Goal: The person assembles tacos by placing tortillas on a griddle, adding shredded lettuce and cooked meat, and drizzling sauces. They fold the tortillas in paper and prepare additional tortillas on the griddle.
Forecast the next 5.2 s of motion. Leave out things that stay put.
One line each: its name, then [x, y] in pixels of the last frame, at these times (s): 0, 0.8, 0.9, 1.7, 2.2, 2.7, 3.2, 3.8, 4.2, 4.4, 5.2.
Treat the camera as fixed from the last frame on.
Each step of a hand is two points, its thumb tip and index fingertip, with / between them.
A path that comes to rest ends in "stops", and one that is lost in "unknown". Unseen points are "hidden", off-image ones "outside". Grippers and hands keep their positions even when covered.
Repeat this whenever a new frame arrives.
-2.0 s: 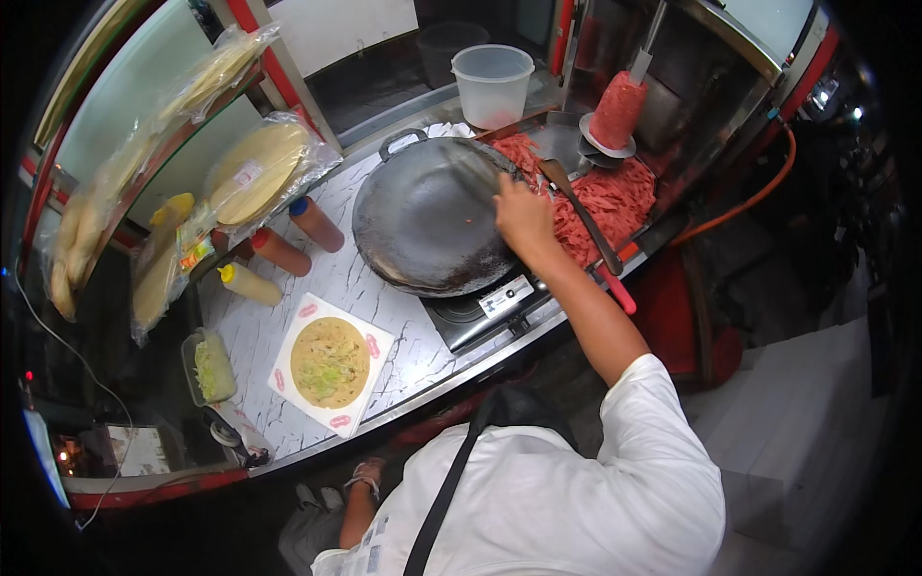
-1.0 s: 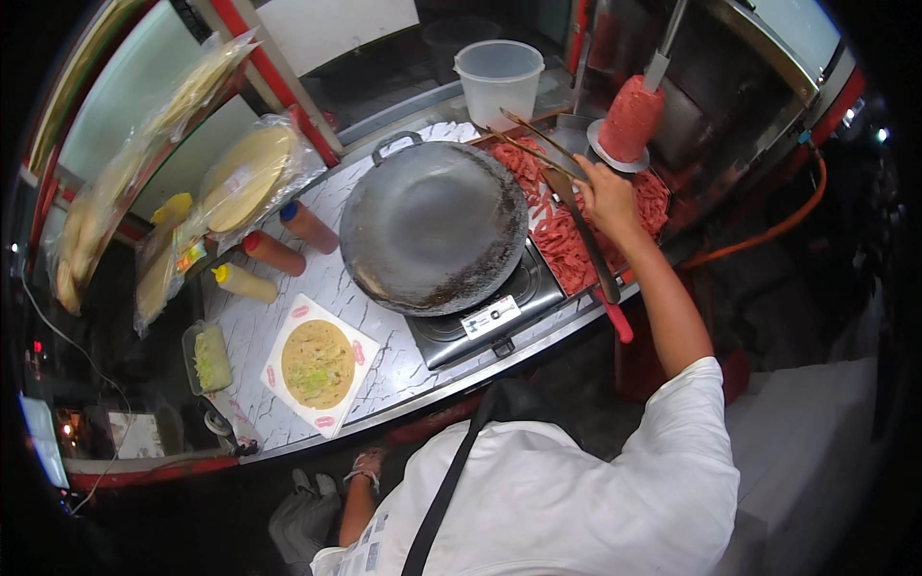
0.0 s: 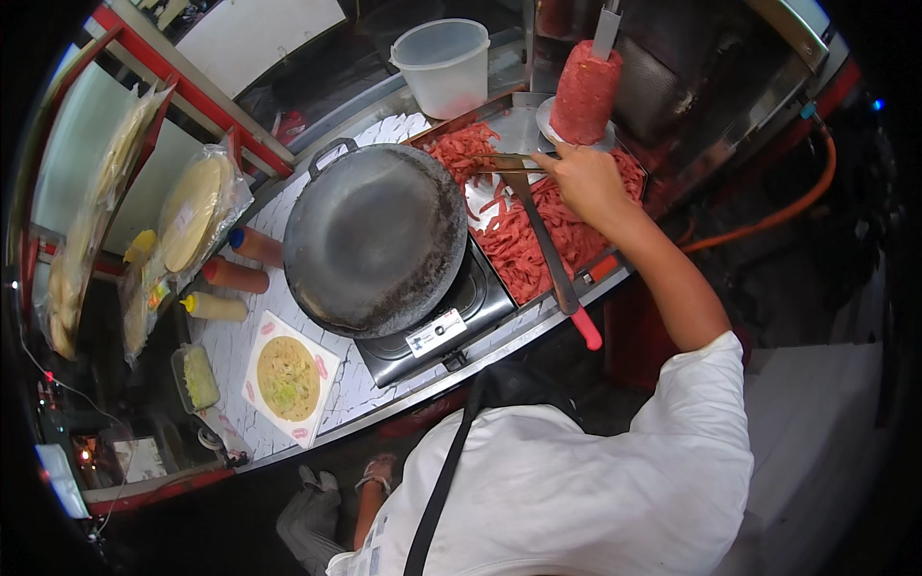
gold metal tongs: [511, 164] [497, 166] [496, 165] [514, 176] [495, 205] [410, 300] [355, 286] [193, 241] [179, 219] [195, 223] [516, 178]
plain tortilla: hidden hidden hidden hidden hidden [210, 195] [198, 208] [203, 218] [207, 226] [203, 251] [362, 211]
left hand: [392, 464]/[394, 458] [398, 459]/[399, 459] [398, 459]/[399, 459] [369, 466]/[373, 469] [217, 334]/[220, 320] [202, 235]/[201, 227] [181, 263]/[178, 257] [185, 270]/[181, 263] [190, 279]/[186, 271] [183, 307]/[174, 301] [262, 334]/[255, 344]
right hand: [556, 171]/[533, 154] [543, 187]/[522, 164] [542, 182]/[520, 158] [557, 177]/[540, 158] [540, 263]/[548, 221] [454, 374]/[465, 333] [408, 335]/[394, 290] [257, 255]/[217, 232] [220, 224]/[184, 208] [255, 232]/[214, 207] [542, 205]/[557, 193]

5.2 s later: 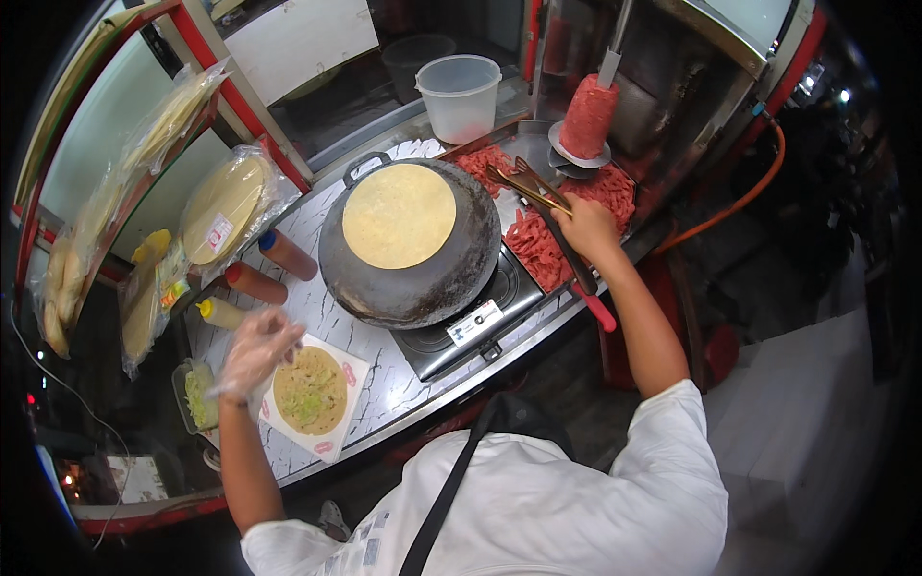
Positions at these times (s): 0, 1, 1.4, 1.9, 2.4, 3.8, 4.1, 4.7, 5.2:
gold metal tongs: [530, 190] [526, 150] [533, 151] [367, 253] [346, 396] [343, 395] [356, 399] [493, 258] [432, 191]
portion of red meat strips: [493, 173] [491, 137] [493, 135] [328, 253] [311, 403] [314, 401] [313, 397] [328, 382] [310, 398]
left hand: [301, 328]/[290, 341] [263, 419]/[267, 424] [259, 423]/[263, 428] [257, 422]/[261, 427] [295, 411]/[290, 402] [311, 419]/[297, 399] [315, 427]/[300, 405] [346, 405]/[321, 366] [293, 449]/[276, 440]
right hand: [555, 211]/[565, 202] [560, 178]/[561, 164] [570, 172]/[569, 157] [480, 265]/[440, 239] [400, 396]/[379, 377] [399, 400]/[382, 383] [412, 403]/[396, 385] [572, 283]/[545, 254] [503, 183]/[470, 171]

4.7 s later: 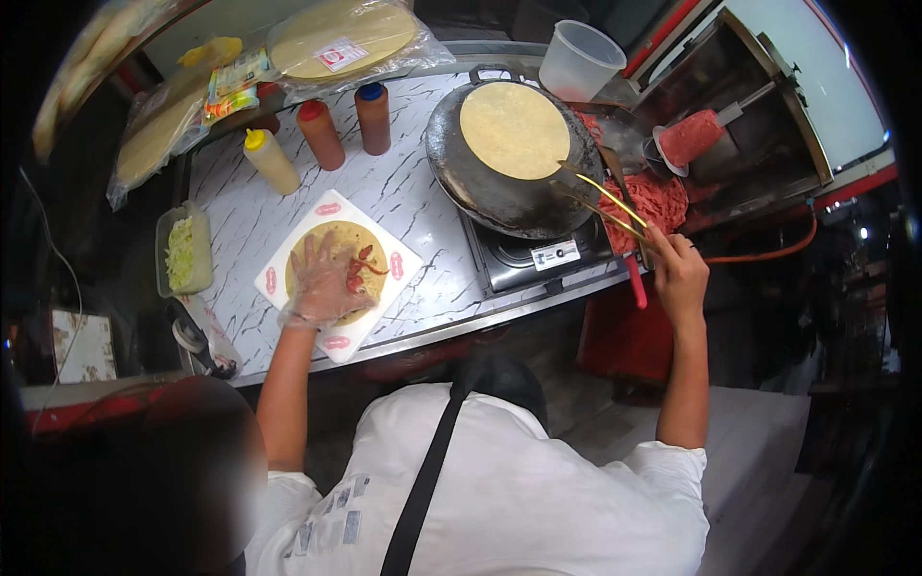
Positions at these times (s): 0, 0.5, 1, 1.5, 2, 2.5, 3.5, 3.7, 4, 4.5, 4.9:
gold metal tongs: [605, 204] [570, 123] [584, 153] [620, 199] [616, 191] [622, 214] stops
plain tortilla: [514, 130] [530, 116] [514, 155] stops
portion of red meat strips: [354, 271] [336, 282] stops
blue-capped dark sauce bottle: [373, 118] [373, 118] [373, 118] [373, 118] [373, 118] [390, 117] [395, 208] [350, 206] [351, 171] [369, 124] [369, 124]
red-capped orange sauce bottle: [321, 135] [321, 135] [321, 135] [321, 135] [321, 135] [321, 135] [321, 135] [321, 135] [321, 135] [321, 135] [338, 156]
left hand: [368, 302]/[354, 251] [298, 338]/[279, 323] [349, 426]/[345, 423] [356, 453]/[351, 451] [345, 423]/[341, 422] [309, 434]/[311, 433] [297, 423]/[298, 428] [301, 435]/[301, 437] [301, 416]/[298, 416] [307, 451]/[309, 450] [289, 423]/[291, 423]
right hand: [652, 253]/[648, 220] [624, 150]/[609, 127] [628, 190]/[624, 169] [645, 222]/[650, 204] [597, 217]/[608, 190] [376, 144]/[409, 122] [391, 214]/[410, 183] [350, 213]/[369, 178] [368, 138]/[367, 143] [376, 153]/[379, 152] [333, 202]/[351, 178]

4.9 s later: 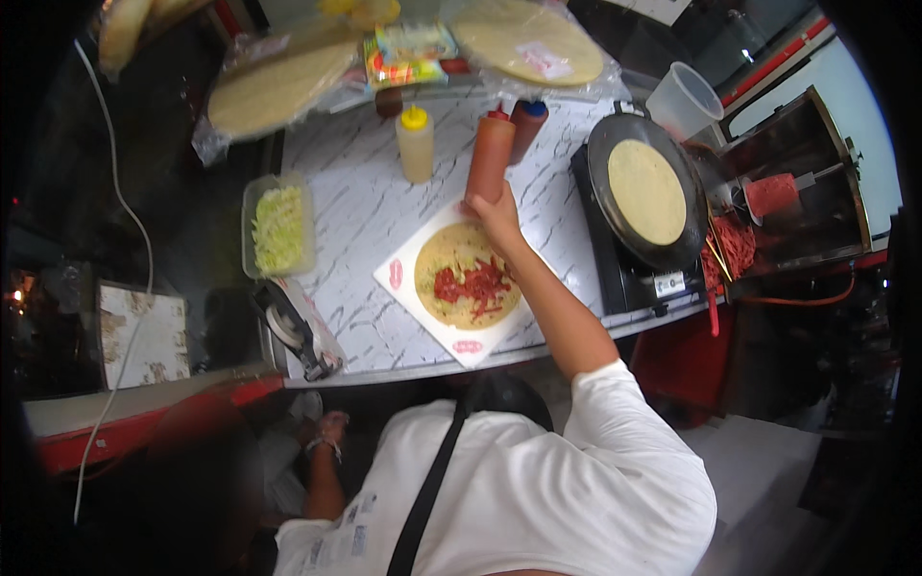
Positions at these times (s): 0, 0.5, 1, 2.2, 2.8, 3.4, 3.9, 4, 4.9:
red-capped orange sauce bottle: [490, 156] [572, 235] [577, 251] [573, 230] [523, 229] [601, 174] [477, 132] [475, 123] [473, 133]
yellow-capped mayonnaise bottle: [415, 144] [415, 144] [415, 144] [415, 144] [415, 144] [415, 144] [415, 144] [415, 144] [569, 204]
left hand: [347, 415]/[347, 415] [355, 408]/[354, 406] [373, 428]/[373, 430] [360, 414]/[359, 414] [364, 422]/[363, 423] [369, 413]/[365, 413] [352, 418]/[355, 419] [352, 427]/[354, 428] [354, 419]/[352, 418]
right hand: [466, 200]/[481, 178] [557, 242]/[572, 210] [580, 248]/[597, 218] [567, 238]/[592, 209] [514, 241]/[540, 200] [602, 174]/[616, 133] [491, 127]/[476, 121] [494, 124]/[478, 119] [575, 192]/[576, 156]

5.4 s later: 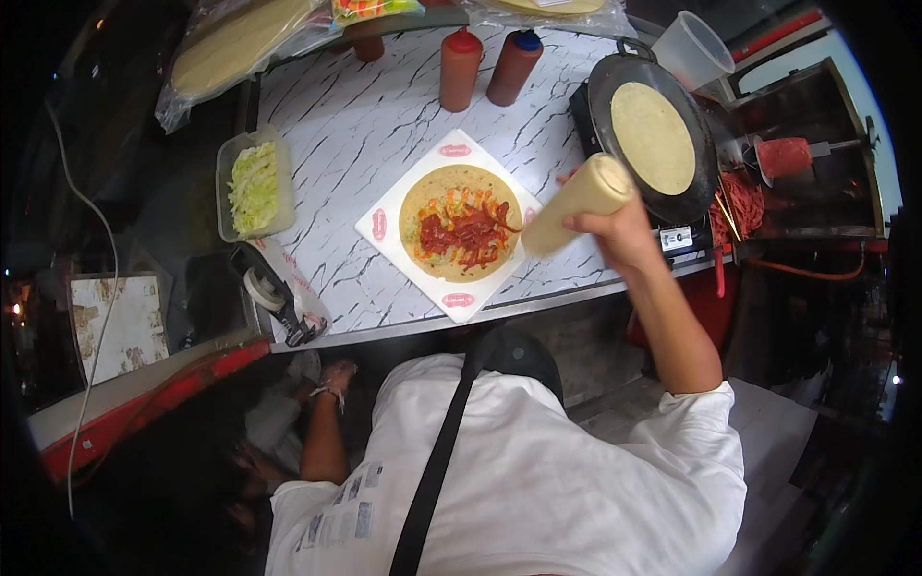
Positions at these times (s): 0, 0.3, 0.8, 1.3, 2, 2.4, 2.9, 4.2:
yellow-capped mayonnaise bottle: [576, 207] [576, 201] [578, 207] [546, 217] [536, 181] [508, 174] [510, 182] [376, 93]
left hand: [355, 366]/[351, 364] [356, 374]/[353, 371] [348, 364]/[346, 362] [349, 363]/[347, 362] [349, 368]/[347, 367] [350, 374]/[348, 374] [354, 373]/[352, 374] [359, 379]/[361, 388]
right hand: [588, 208]/[601, 154] [574, 210]/[595, 172] [584, 208]/[608, 174] [556, 208]/[582, 166] [522, 201]/[551, 155] [494, 192]/[521, 146] [499, 190]/[521, 145] [397, 121]/[384, 134]

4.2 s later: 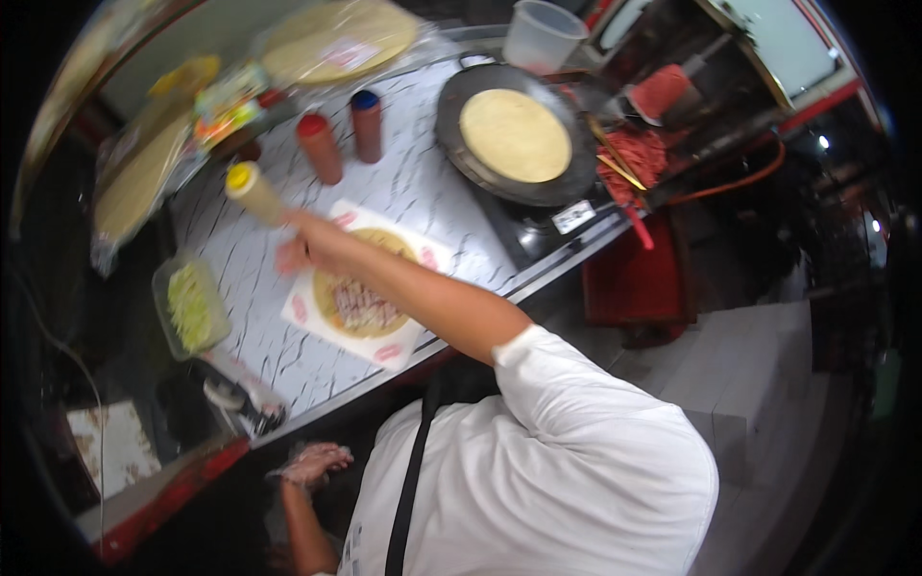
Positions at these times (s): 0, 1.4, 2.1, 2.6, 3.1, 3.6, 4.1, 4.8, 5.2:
gold metal tongs: [617, 160] [560, 150] [574, 129] [643, 201] [582, 163] [582, 185] [605, 168] [618, 164] [623, 167]
left hand: [341, 452]/[347, 459] [280, 332]/[287, 330] [289, 314]/[297, 317] [298, 314]/[310, 315] [307, 312]/[316, 311] [304, 314]/[314, 312] [288, 313]/[298, 318] [296, 313]/[296, 316] [313, 305]/[313, 308]
right hand: [284, 213]/[280, 227] [599, 168]/[587, 149] [606, 169]/[608, 151] [690, 203]/[668, 183] [621, 175]/[606, 162] [638, 198]/[621, 175] [629, 206]/[632, 189] [632, 185]/[639, 171] [510, 262]/[499, 248]

